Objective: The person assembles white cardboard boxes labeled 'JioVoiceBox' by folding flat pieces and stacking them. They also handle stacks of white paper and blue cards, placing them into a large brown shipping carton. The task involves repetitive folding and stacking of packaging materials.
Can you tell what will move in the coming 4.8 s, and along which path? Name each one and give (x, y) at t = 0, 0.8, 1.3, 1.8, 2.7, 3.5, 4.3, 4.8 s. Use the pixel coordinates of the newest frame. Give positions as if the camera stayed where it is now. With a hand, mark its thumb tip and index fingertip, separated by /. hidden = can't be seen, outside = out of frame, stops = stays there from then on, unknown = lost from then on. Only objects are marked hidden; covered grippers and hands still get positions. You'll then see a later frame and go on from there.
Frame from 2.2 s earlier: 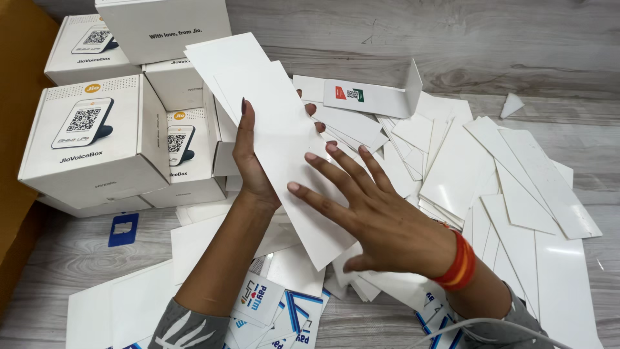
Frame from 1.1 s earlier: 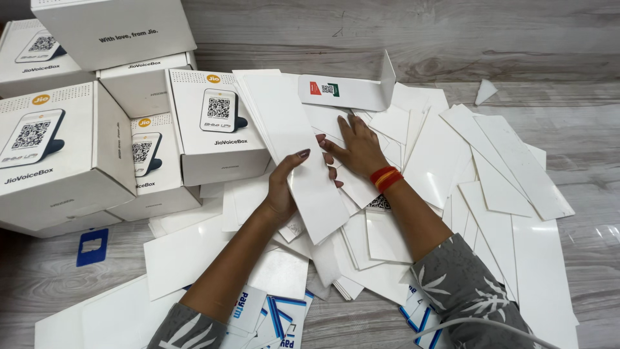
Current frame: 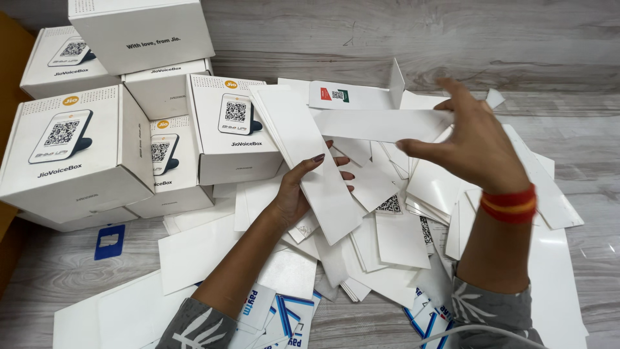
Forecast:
stack of long white sheets: (306, 162) (307, 161) (311, 162) (312, 167) (313, 171) (318, 176) (310, 167) (309, 166)
long white sheet: (383, 124) (414, 82) (376, 129) (378, 145) (387, 167) (349, 144) hidden hidden
long white sheet: hidden hidden hidden hidden hidden hidden (355, 144) (357, 125)
left hand: (321, 157)/(330, 141) (318, 151)/(328, 141) (319, 151)/(332, 149) (329, 156)/(335, 148) (328, 163)/(329, 147) (325, 155)/(333, 155) (301, 145)/(337, 153) (302, 146)/(335, 148)
right hand: (399, 151)/(444, 81) (452, 142)/(509, 57) (341, 183)/(336, 148) (356, 163)/(388, 123) (395, 183)/(407, 137) (363, 129)/(361, 125) (337, 156)/(361, 127) (384, 124)/(386, 101)

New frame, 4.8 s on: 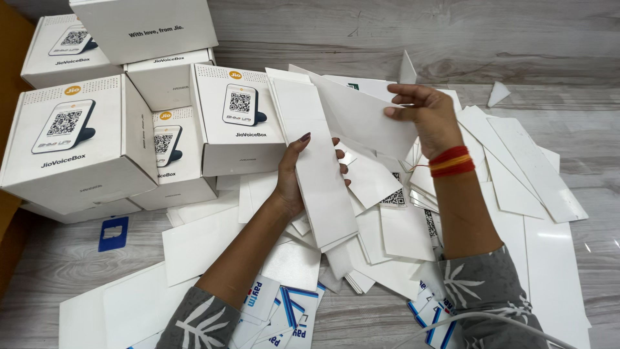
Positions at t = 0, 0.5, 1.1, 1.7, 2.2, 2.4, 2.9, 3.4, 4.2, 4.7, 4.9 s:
stack of long white sheets: (312, 158) (316, 170) (293, 126) (334, 117) (346, 175) (352, 170) (354, 170) (362, 168) (420, 171) (507, 177) (518, 192)
pair of long white sheets: (528, 165) (528, 165) (528, 165) (528, 165) (512, 159) (509, 160) (457, 176) (450, 156) hidden hidden hidden
left hand: (306, 137)/(338, 139) (298, 137)/(325, 136) (346, 184)/(334, 117) (359, 195)/(351, 136) (335, 168)/(364, 163) (344, 177)/(366, 162) (341, 178)/(365, 158) (362, 184)/(354, 171) (424, 189)/(385, 151) (464, 214)/(443, 176) (494, 212)/(463, 161)
right hand: (389, 115)/(391, 92) (425, 114)/(428, 75) (371, 149)/(358, 135) (343, 199)/(386, 80) (507, 181)/(546, 166) (499, 179)/(534, 171) (452, 202)/(493, 155) (466, 174)/(464, 168) (422, 228)/(428, 196) (445, 220)/(488, 183) (457, 218)/(541, 175)

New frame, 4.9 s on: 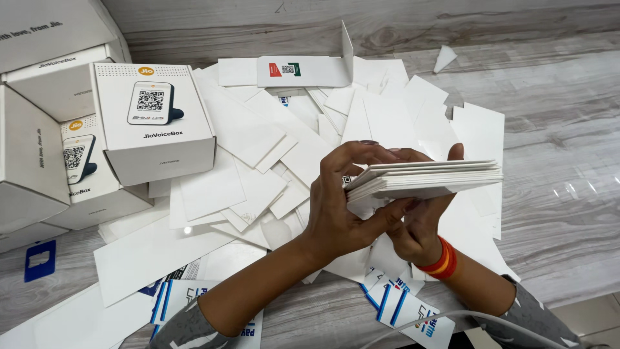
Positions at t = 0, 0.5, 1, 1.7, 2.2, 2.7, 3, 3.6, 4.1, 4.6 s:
stack of long white sheets: (421, 181) (408, 180) (328, 242) (294, 245) (269, 229) hidden outside outside stops
white JioVoiceBox box: (153, 120) (153, 120) (153, 120) (153, 120) (153, 120) (153, 120) (153, 120) (153, 120) (149, 110) (111, 134)
white JioVoiceBox box: (29, 236) (29, 236) (29, 236) (29, 236) (29, 236) (29, 236) (29, 236) (29, 236) outside outside
left hand: (405, 203)/(365, 149) (390, 207)/(382, 183) outside outside outside outside outside outside outside (2, 203)/outside
right hand: (382, 206)/(457, 154) (376, 207)/(422, 159) (348, 224)/(356, 205) (330, 239)/(318, 225) (310, 215)/(298, 186) outside outside outside (122, 74)/(160, 52) (143, 201)/(144, 107)

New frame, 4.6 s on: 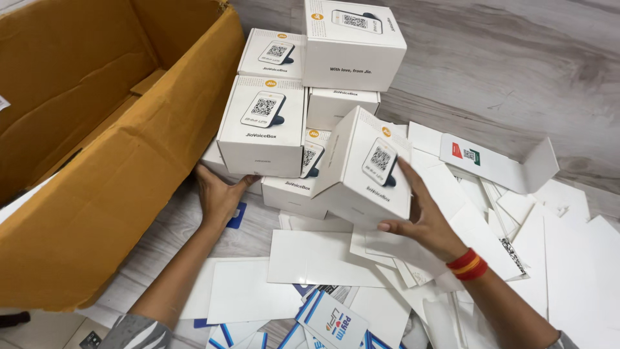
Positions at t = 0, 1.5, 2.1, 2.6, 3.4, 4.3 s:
white JioVoiceBox box: (263, 124) (257, 130) (243, 90) (284, 37) (264, 41) (264, 41)
white JioVoiceBox box: (366, 167) (352, 155) (352, 155) (352, 155) (338, 147) (475, 174)
white JioVoiceBox box: (354, 44) (355, 53) (357, 62) (365, 51) (338, 70) (338, 70)
white JioVoiceBox box: (231, 170) hidden hidden (252, 162) stops
left hand: (260, 177)/(205, 158) (290, 173)/(234, 134) (290, 148)/(207, 119) (304, 69)/(263, 11) (289, 196)/(274, 164) (324, 225)/(275, 192)
right hand: (379, 227)/(401, 159) (368, 78)/(377, 23) (340, 94)/(402, 67) (342, 90)/(394, 57) (287, 192)/(326, 155) (425, 206)/(470, 170)

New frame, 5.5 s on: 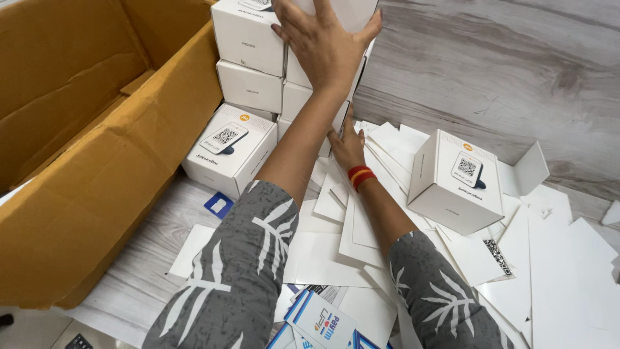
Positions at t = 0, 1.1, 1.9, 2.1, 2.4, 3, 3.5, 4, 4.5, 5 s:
white JioVoiceBox box: (455, 181) (455, 181) (455, 181) (455, 181) (455, 181) (455, 181) (455, 181) (451, 172) (446, 161) (469, 166)
white JioVoiceBox box: (339, 15) (320, 13) (320, 13) (320, 13) (320, 13) (320, 13) (320, 13) hidden hidden hidden
white JioVoiceBox box: (231, 148) (222, 140) (227, 156) (223, 157) (216, 163) (118, 23) outside hidden hidden hidden
left hand: (380, 18)/outside (246, 179)/(172, 149) (268, 159)/(222, 130) (240, 155)/(185, 134) (222, 171)/(189, 161) (177, 97)/(68, 14) (234, 19)/outside (342, 283)/(336, 213) (347, 280)/(343, 241) (344, 261)/(333, 219)
right hand: (325, 123)/(351, 101) (321, 125)/(341, 100) (317, 126)/(341, 130) (300, 140)/(321, 153) (251, 178)/(268, 157) (213, 100)/(242, 15) (354, 243)/(352, 177) (439, 184)/(487, 170) (423, 176)/(459, 154) (389, 285)/(418, 243)

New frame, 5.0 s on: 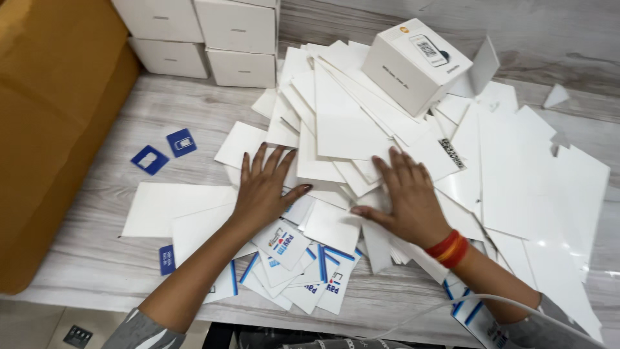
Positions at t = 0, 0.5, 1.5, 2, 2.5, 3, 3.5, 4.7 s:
small bunch of long white sheets: (349, 116) (349, 124) (294, 86) (213, 81) (215, 88) (278, 112) (277, 95) (266, 105)
long white sheet: hidden hidden hidden (345, 118) (364, 122) (325, 56) hidden hidden
long white sheet: hidden hidden hidden hidden hidden (375, 124) (363, 128) (302, 78)
left hand: (311, 189)/(292, 152) (341, 198)/(313, 183) (278, 60)/(326, 31) (227, 46)/(244, 48) (231, 48)/(251, 49) (263, 47)/(284, 70) (254, 38)/(315, 36) (232, 45)/(267, 54)
right hand: (359, 200)/(380, 153) (389, 161)/(388, 144) (395, 146)/(388, 167) (339, 158)/(357, 126) (343, 134)/(356, 119) (389, 116)/(387, 99) (355, 146)/(371, 123) (337, 145)/(344, 115)

